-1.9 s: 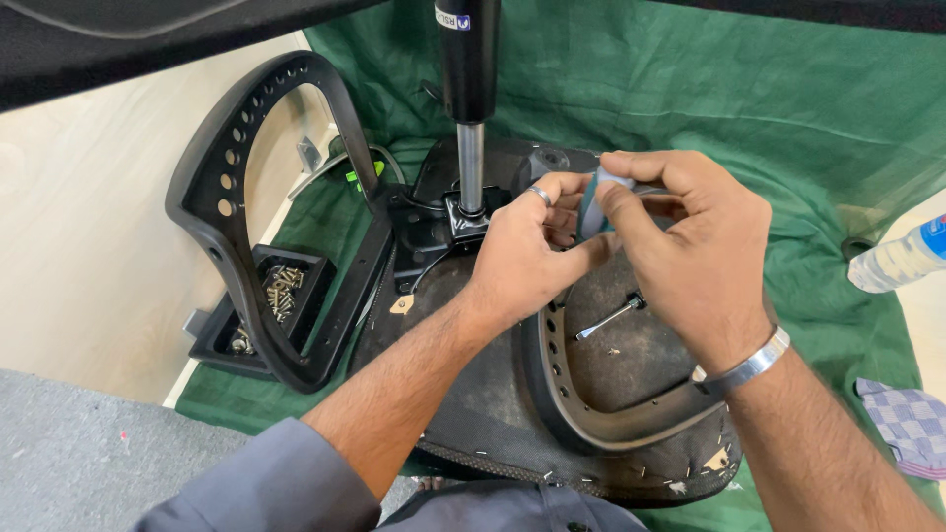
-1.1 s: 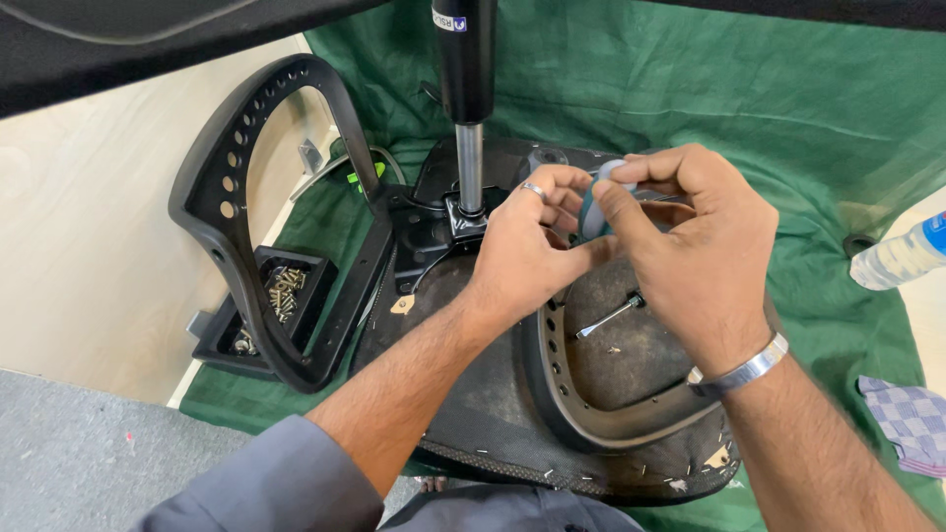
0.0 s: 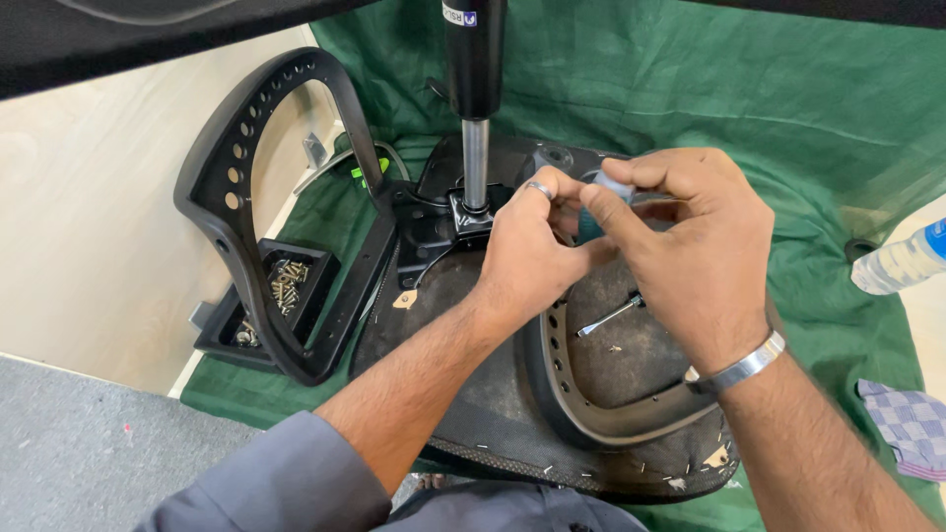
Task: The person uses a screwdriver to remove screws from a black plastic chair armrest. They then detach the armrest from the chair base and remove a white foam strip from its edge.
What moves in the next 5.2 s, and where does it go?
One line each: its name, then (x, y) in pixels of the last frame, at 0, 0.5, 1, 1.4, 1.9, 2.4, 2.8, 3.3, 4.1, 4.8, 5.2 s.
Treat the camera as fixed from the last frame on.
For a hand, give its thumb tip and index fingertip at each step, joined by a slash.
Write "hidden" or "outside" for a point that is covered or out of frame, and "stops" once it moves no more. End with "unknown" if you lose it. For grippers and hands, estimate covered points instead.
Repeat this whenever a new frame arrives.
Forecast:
left hand: (618, 247)/(585, 201) (624, 249)/(598, 191) (627, 240)/(594, 191) (629, 245)/(598, 195) (627, 255)/(592, 194) (627, 248)/(608, 181) (635, 248)/(612, 185) (627, 247)/(598, 193) (627, 255)/(596, 193) (624, 259)/(601, 191) (623, 250)/(609, 191)
right hand: (602, 195)/(619, 169) (611, 183)/(619, 159) (602, 180)/(621, 156) (610, 181)/(628, 150) (607, 183)/(620, 159) (623, 180)/(631, 150) (635, 192)/(635, 166) (618, 190)/(634, 164) (607, 185)/(622, 154) (608, 186)/(621, 151) (616, 182)/(624, 146)

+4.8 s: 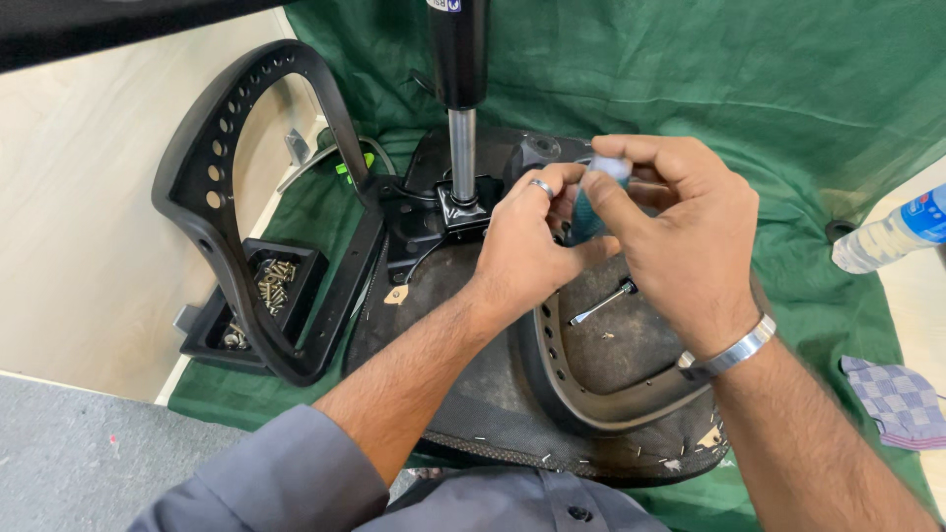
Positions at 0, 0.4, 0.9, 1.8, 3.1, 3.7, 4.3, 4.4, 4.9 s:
teal and grey screwdriver: (585, 216) (587, 205) (595, 211) (615, 232) (613, 230) (617, 228) (619, 228) (625, 229) (667, 211)
left hand: (610, 246)/(586, 179) (609, 237)/(593, 179) (608, 243)/(594, 192) (553, 288)/(556, 292) (552, 293)/(552, 291) (554, 293)/(552, 290) (556, 295)/(552, 288) (555, 294)/(552, 289) (556, 295)/(533, 280)
right hand: (592, 173)/(604, 137) (599, 168)/(607, 132) (601, 180)/(616, 147) (633, 186)/(647, 137) (636, 178)/(661, 139) (640, 180)/(667, 138) (639, 184)/(666, 136) (659, 179)/(681, 130) (719, 163)/(764, 113)

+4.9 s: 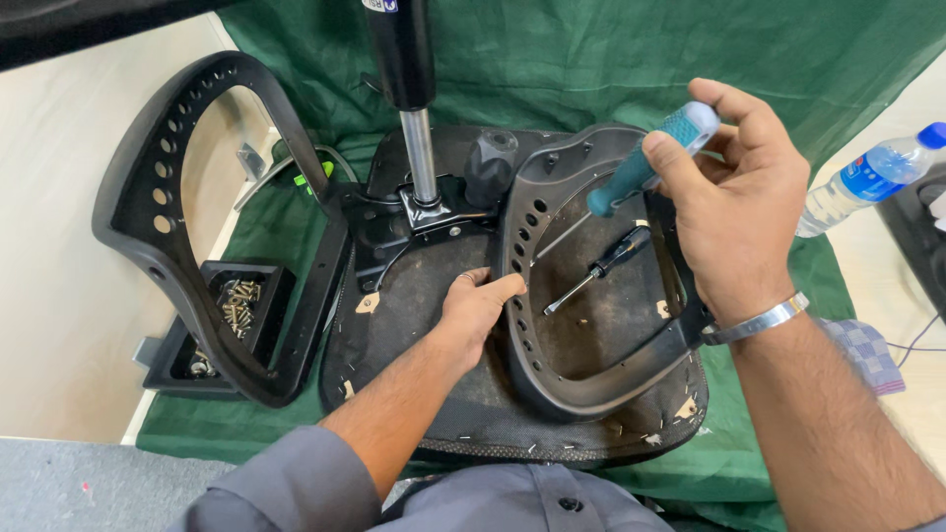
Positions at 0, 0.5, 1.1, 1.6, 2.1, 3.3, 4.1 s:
teal and grey screwdriver: (613, 192) (630, 186) (496, 211) (430, 234) (630, 228) (829, 361) (786, 314)
black perforated plastic armrest: (526, 343) (526, 343) (526, 343) (526, 343) (526, 343) (637, 377) (642, 366)
small metal screw: (528, 272) (501, 245) hidden hidden hidden hidden hidden
left hand: (522, 286)/(500, 274) (520, 262)/(498, 235) (210, 341)/(214, 336) (162, 374)/(154, 360) (399, 308)/(384, 282) (599, 340)/(563, 363) (568, 292)/(533, 264)
right hand: (656, 141)/(692, 90) (705, 135)/(742, 104) (545, 155)/(570, 119) (463, 179)/(490, 138) (717, 197)/(719, 210) (759, 393)/(794, 388) (765, 350)/(802, 352)

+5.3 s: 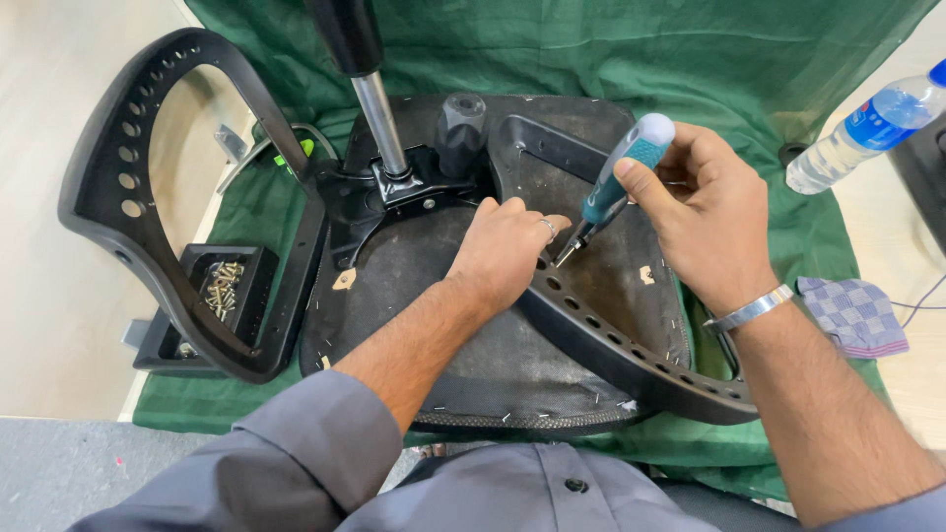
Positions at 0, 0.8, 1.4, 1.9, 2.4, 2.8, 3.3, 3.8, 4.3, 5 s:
teal and grey screwdriver: (600, 204) (593, 202) (593, 197) (598, 195) (594, 200) (587, 202) (587, 205) (576, 203) (579, 204) (589, 199)
left hand: (530, 244)/(564, 225) (528, 263)/(553, 254) (568, 250)/(563, 247) (574, 252)/(563, 248) (574, 254)/(559, 251) (571, 252)/(554, 245) (568, 253)/(552, 248) (572, 248)/(565, 240) (575, 253)/(562, 248) (570, 261)/(565, 246)
right hand: (626, 165)/(645, 138) (615, 167)/(632, 137) (605, 141)/(653, 118) (605, 145)/(632, 115) (595, 157)/(616, 120) (585, 159)/(615, 120) (596, 160)/(624, 130) (580, 164)/(602, 122) (590, 148)/(614, 133) (608, 141)/(620, 122)

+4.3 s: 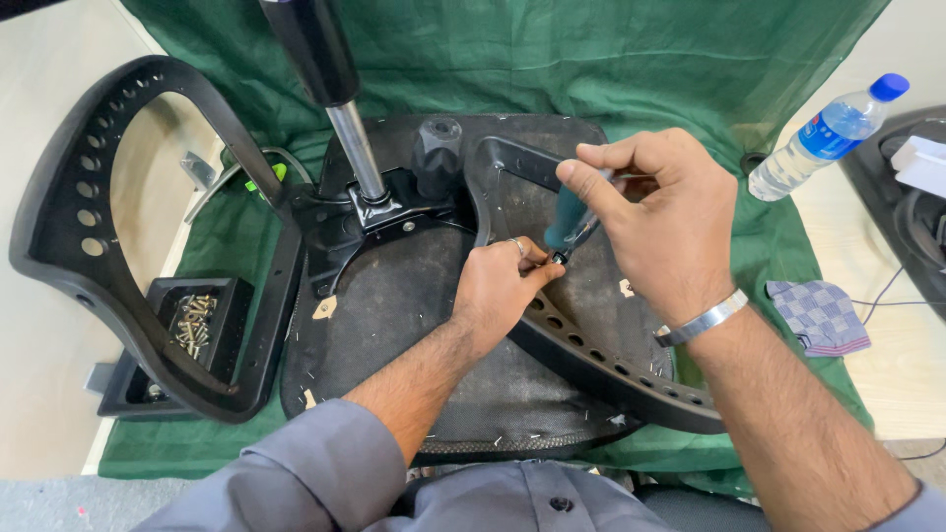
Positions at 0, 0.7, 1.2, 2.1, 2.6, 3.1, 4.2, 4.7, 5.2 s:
teal and grey screwdriver: (565, 225) (574, 220) (590, 214) (563, 214) (574, 233) (579, 238) (571, 226) (565, 240) (586, 237)
black perforated plastic armrest: (578, 346) (586, 345) (598, 348) (579, 339) stops
left hand: (560, 270)/(547, 265) (556, 277)/(550, 263) (586, 261)/(583, 177) (578, 196)/(581, 139) (606, 227)/(606, 146) (601, 164)/(620, 157) (588, 142)/(591, 162) (617, 173)/(578, 169) (588, 175)/(610, 185)
right hand: (573, 171)/(595, 156) (590, 164)/(600, 146) (609, 173)/(615, 144) (553, 296)/(544, 294) (571, 322)/(552, 312) (555, 317)/(552, 314) (555, 313)/(552, 306) (554, 313)/(550, 311) (552, 314)/(547, 313)

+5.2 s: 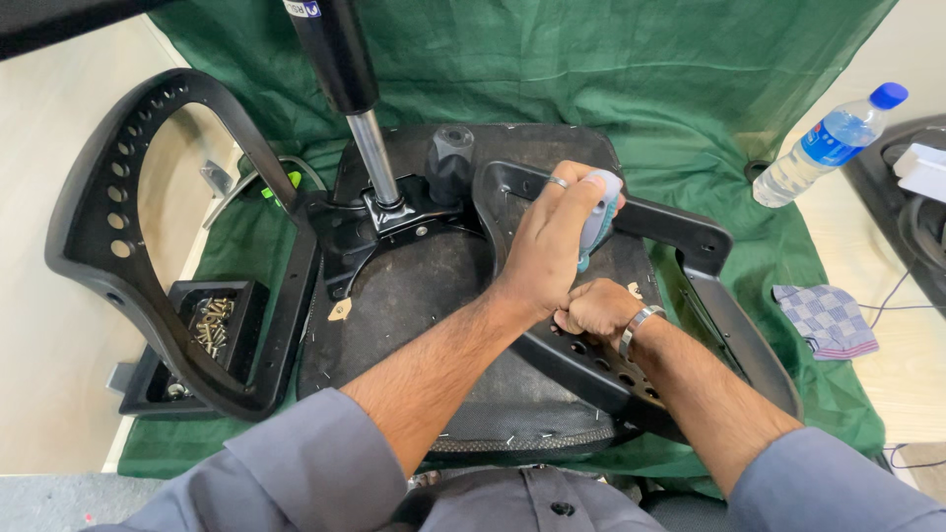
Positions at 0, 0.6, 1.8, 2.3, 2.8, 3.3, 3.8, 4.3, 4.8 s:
teal and grey screwdriver: (588, 244) (593, 240) (581, 241) (556, 240) (572, 236) (573, 235) (579, 232) (555, 226) (475, 261)
left hand: (590, 184)/(611, 194) (600, 173)/(634, 182) (585, 159)/(620, 163) (588, 176)/(537, 172) (583, 153)/(576, 148) (609, 162)/(574, 162) (624, 183)/(565, 169) (600, 170)/(567, 167) (491, 189)/(451, 188)

